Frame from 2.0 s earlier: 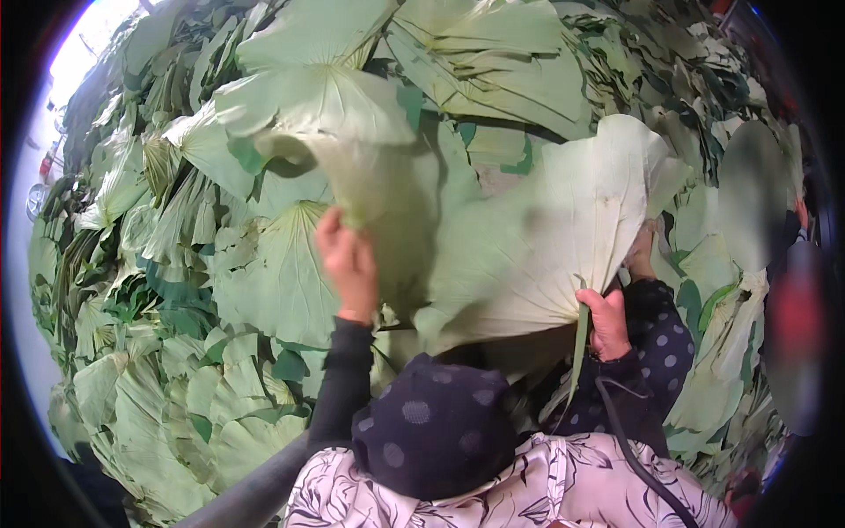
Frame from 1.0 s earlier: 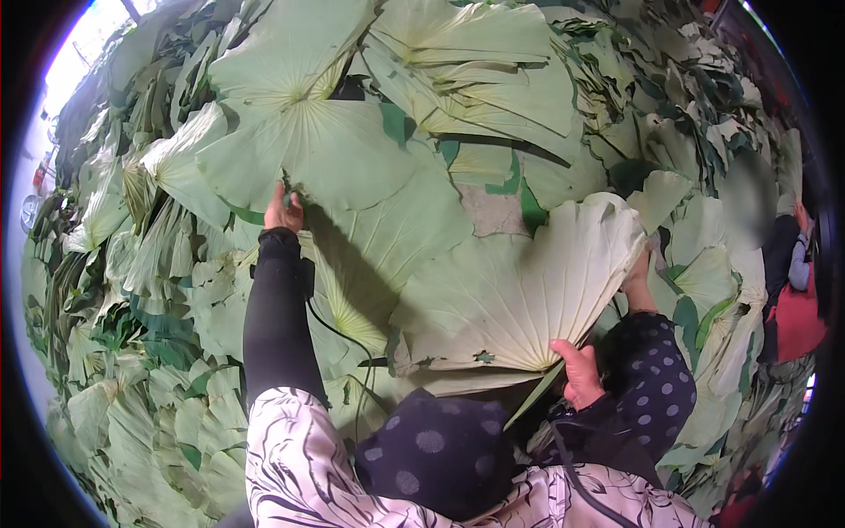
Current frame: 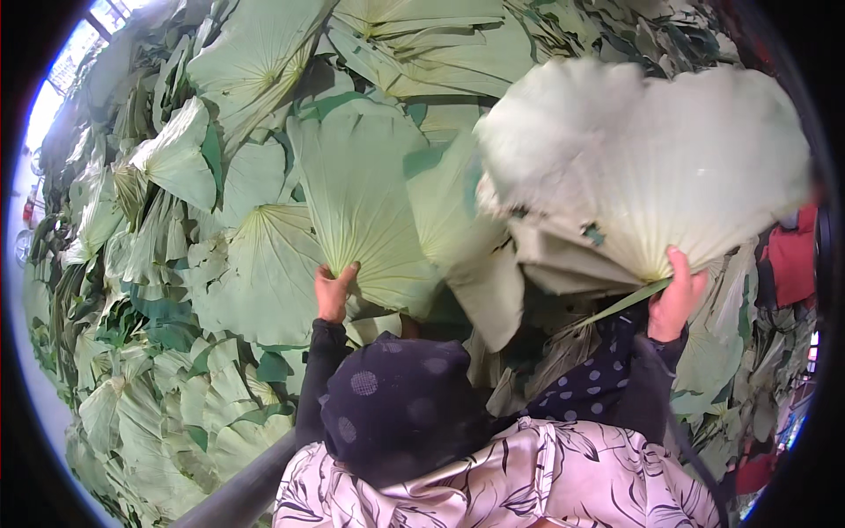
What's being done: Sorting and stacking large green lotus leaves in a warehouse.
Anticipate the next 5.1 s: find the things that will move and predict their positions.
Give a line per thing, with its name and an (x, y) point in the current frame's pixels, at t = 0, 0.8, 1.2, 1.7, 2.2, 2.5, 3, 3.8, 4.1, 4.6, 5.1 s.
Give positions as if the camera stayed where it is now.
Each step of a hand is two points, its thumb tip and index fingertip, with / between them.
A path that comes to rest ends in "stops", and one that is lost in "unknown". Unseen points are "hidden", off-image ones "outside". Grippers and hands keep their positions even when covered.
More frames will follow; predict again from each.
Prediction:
stack of folded lotus leaves: (640, 178) (616, 207) (594, 217) (567, 227) (520, 246) (521, 241) (532, 223) (535, 230) (599, 204) (639, 199) (654, 188)
large veined lotus leaf: (359, 198) (296, 178) (296, 178) (296, 178) (292, 177) (302, 168) (523, 204) (533, 213) hidden hidden hidden
lotus leaf with dark green tip: (446, 191) (439, 203) (424, 145) (419, 208) (582, 193) (581, 193) hidden hidden hidden hidden hidden
folded green lotus leaf: hidden hidden hidden hidden hidden hidden (348, 195) (348, 195) (369, 214) (342, 176) (405, 296)
left hand: (359, 269)/(348, 267) (402, 243)/(393, 240) (411, 226)/(413, 209) (404, 228)/(402, 216) (313, 233)/(285, 236) (297, 232)/(277, 227) (490, 284)/(506, 266) (409, 290)/(415, 268) (342, 253)/(327, 251) (357, 252)/(359, 230) (386, 237)/(380, 213)
right hand: (678, 249)/(691, 231) (642, 254)/(655, 233) (619, 264)/(627, 241) (595, 267)/(602, 245) (562, 265)/(566, 252) (563, 265)/(569, 250) (555, 270)/(560, 255) (593, 263)/(597, 246) (656, 247)/(664, 233) (689, 253)/(700, 241) (711, 251)/(719, 243)

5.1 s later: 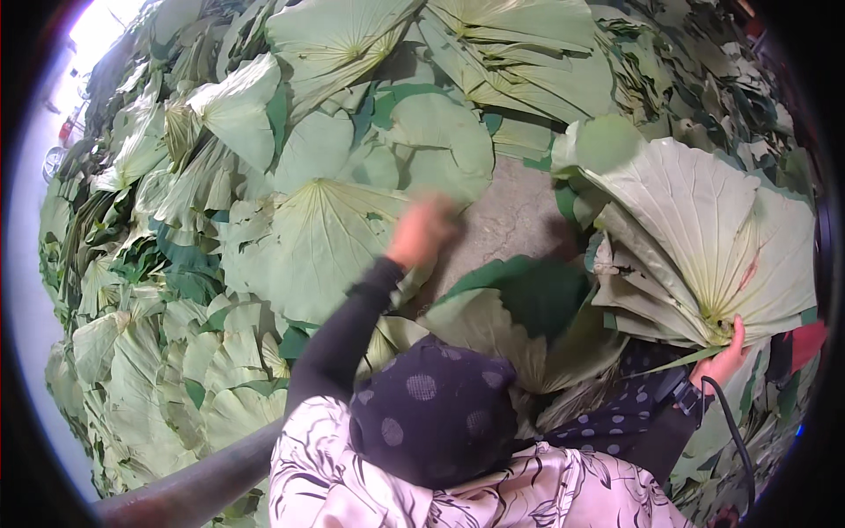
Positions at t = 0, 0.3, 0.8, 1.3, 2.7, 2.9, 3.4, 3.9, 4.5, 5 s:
stack of folded lotus leaves: (700, 244) (667, 244) (695, 228) (680, 227) (680, 226) (670, 226) (620, 243) (698, 242) (717, 262) (613, 246)
fan-shaped lotus leaf: (323, 248) (336, 274) (552, 342) (552, 342) hidden hidden hidden hidden hidden hidden
folded green lotus leaf: hidden hidden (348, 264) (495, 244) (536, 328) (536, 328) (536, 328) (536, 328) (536, 328) hidden
folded green lotus leaf: hidden hidden hidden hidden (444, 228) (428, 214) (548, 272) hidden hidden hidden
lotus leaf with dark green edge: hidden hidden hidden hidden hidden hidden (430, 226) (448, 234) (458, 217) (460, 183)
left hand: (435, 241)/(435, 215) (311, 230)/(315, 216) (364, 225)/(342, 201) (485, 316)/(493, 286) (411, 257)/(390, 254) (404, 239)/(386, 237) (556, 335)/(579, 315) (410, 248)/(383, 231) (436, 286)/(444, 254) (481, 234)/(487, 221)
right hand: (739, 315)/(746, 308) (718, 304)/(723, 293) (744, 310)/(754, 307) (729, 294)/(740, 285) (744, 310)/(756, 299) (704, 306)/(723, 293) (612, 298)/(636, 282) (738, 317)/(736, 307) (751, 337)/(748, 324) (635, 295)/(654, 274)

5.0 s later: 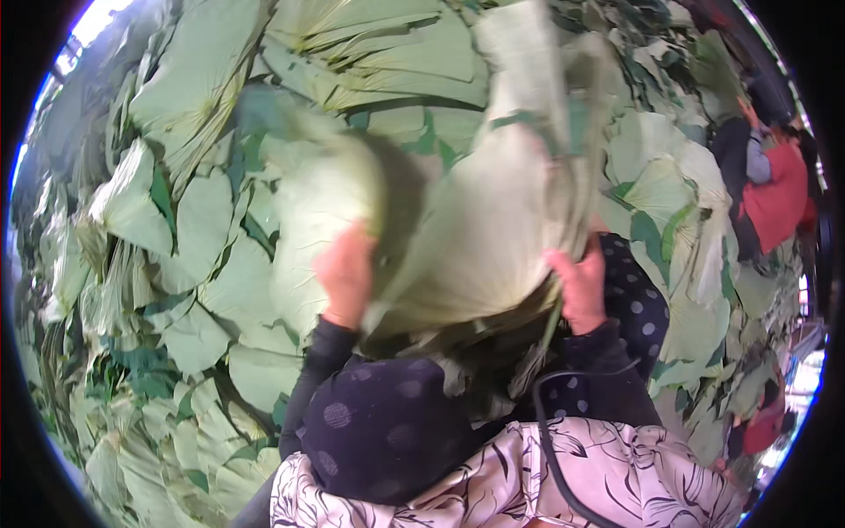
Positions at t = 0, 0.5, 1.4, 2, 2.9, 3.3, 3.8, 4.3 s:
stack of folded lotus leaves: (515, 211) (512, 200) (768, 402) hidden hidden hidden hidden hidden
lotus leaf with dark green edge: (323, 211) (409, 252) hidden hidden hidden hidden hidden hidden
loose green lotus leaves: hidden hidden (437, 259) (437, 259) (437, 259) (437, 259) (446, 246) (434, 223)
left hand: (372, 246)/(374, 231) (474, 311)/(486, 284) (573, 207)/(588, 197) (273, 332)/(271, 326) (420, 324)/(408, 292) (399, 299)/(389, 280) (429, 320)/(416, 290) (431, 320)/(434, 307)
right hand: (555, 253)/(571, 224) (512, 272)/(521, 255) unknown

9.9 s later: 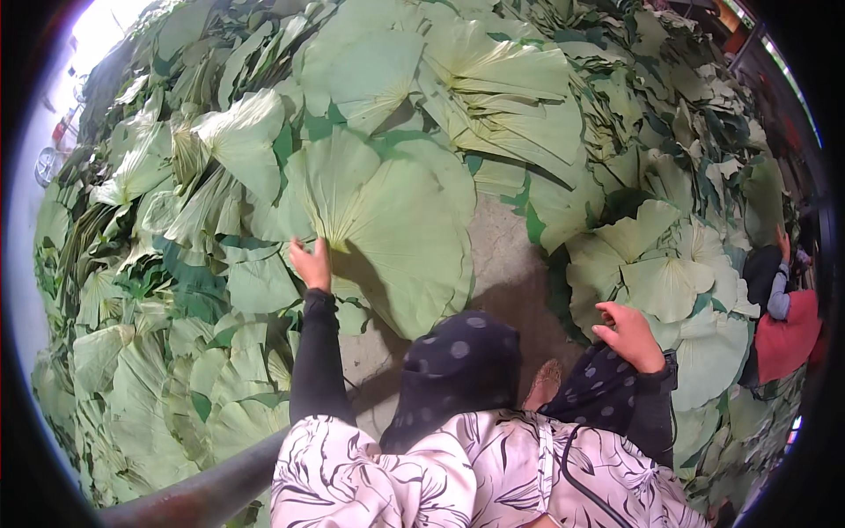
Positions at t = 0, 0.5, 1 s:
bunch of fan-shaped lotus leaves: (383, 224) (370, 219) (352, 221)
left hand: (322, 240)/(294, 238) (350, 247)/(335, 245) (324, 282)/(310, 285)
right hand: (598, 329)/(603, 306) (500, 275)/(498, 264) (504, 256)/(504, 258)

